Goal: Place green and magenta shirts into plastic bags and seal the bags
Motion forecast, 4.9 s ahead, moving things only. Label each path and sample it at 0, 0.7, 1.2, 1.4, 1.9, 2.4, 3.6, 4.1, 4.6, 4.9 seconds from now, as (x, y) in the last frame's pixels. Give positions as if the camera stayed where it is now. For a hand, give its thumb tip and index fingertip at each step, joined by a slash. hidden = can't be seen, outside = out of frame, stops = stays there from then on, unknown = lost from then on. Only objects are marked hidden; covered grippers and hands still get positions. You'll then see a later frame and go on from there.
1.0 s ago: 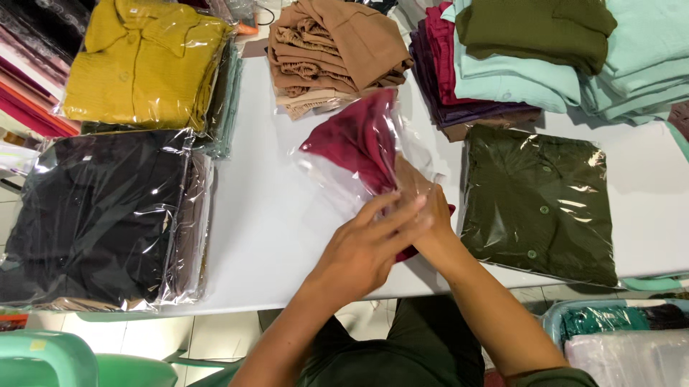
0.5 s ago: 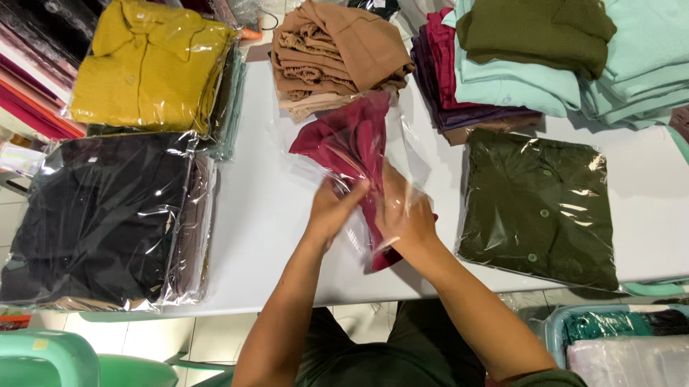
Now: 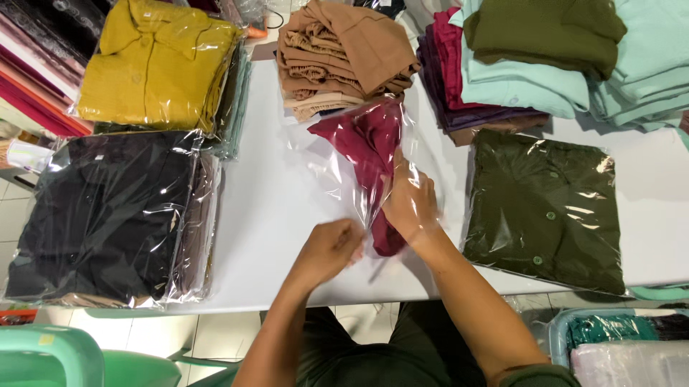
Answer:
magenta shirt: (372, 161) (369, 161) (357, 184) (358, 183) (359, 187) (349, 188) (342, 191) (338, 181) (330, 180) (337, 183)
clear plastic bag: (361, 177) (361, 183) (359, 188) (360, 187) (360, 191) (351, 192) (343, 191) (339, 181) (332, 182) (339, 187)
left hand: (356, 232)/(361, 237) (320, 231)/(330, 234) (316, 220)/(328, 227) (315, 221)/(327, 229) (292, 219)/(297, 230) (302, 211)/(305, 219) (399, 256)/(402, 230) (406, 203)/(394, 167) (394, 197)/(384, 163) (377, 240)/(381, 206)
right hand: (385, 181)/(395, 150) (378, 176)/(387, 149) (382, 211)/(380, 157) (377, 203)/(370, 173) (328, 186)/(335, 152) (333, 178)/(354, 138) (418, 226)/(440, 212) (416, 203)/(411, 200) (412, 220)/(407, 211) (416, 216)/(416, 209)

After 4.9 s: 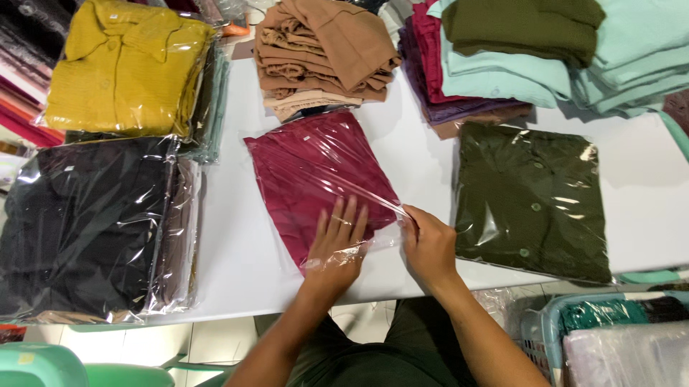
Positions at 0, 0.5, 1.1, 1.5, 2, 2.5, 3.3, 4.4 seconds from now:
magenta shirt: (321, 185) (319, 187) (320, 186) (316, 183) (310, 184) (311, 188) (313, 184) (346, 193)
clear plastic bag: (322, 189) (322, 193) (317, 187) (311, 184) (309, 187) (314, 193) (315, 190) (348, 202)
left hand: (364, 241)/(366, 207) (274, 256)/(280, 243) (277, 237)/(277, 239) (275, 249)/(274, 252) (271, 258)/(267, 245) (258, 222)/(259, 227) (213, 234)/(228, 243) (294, 196)/(291, 198)
right hand: (401, 215)/(401, 208) (343, 283)/(323, 268) (286, 215)/(297, 178) (261, 196)/(256, 165) (283, 210)/(289, 170) (361, 269)/(373, 238) (249, 190)/(270, 172) (388, 146)/(386, 153)

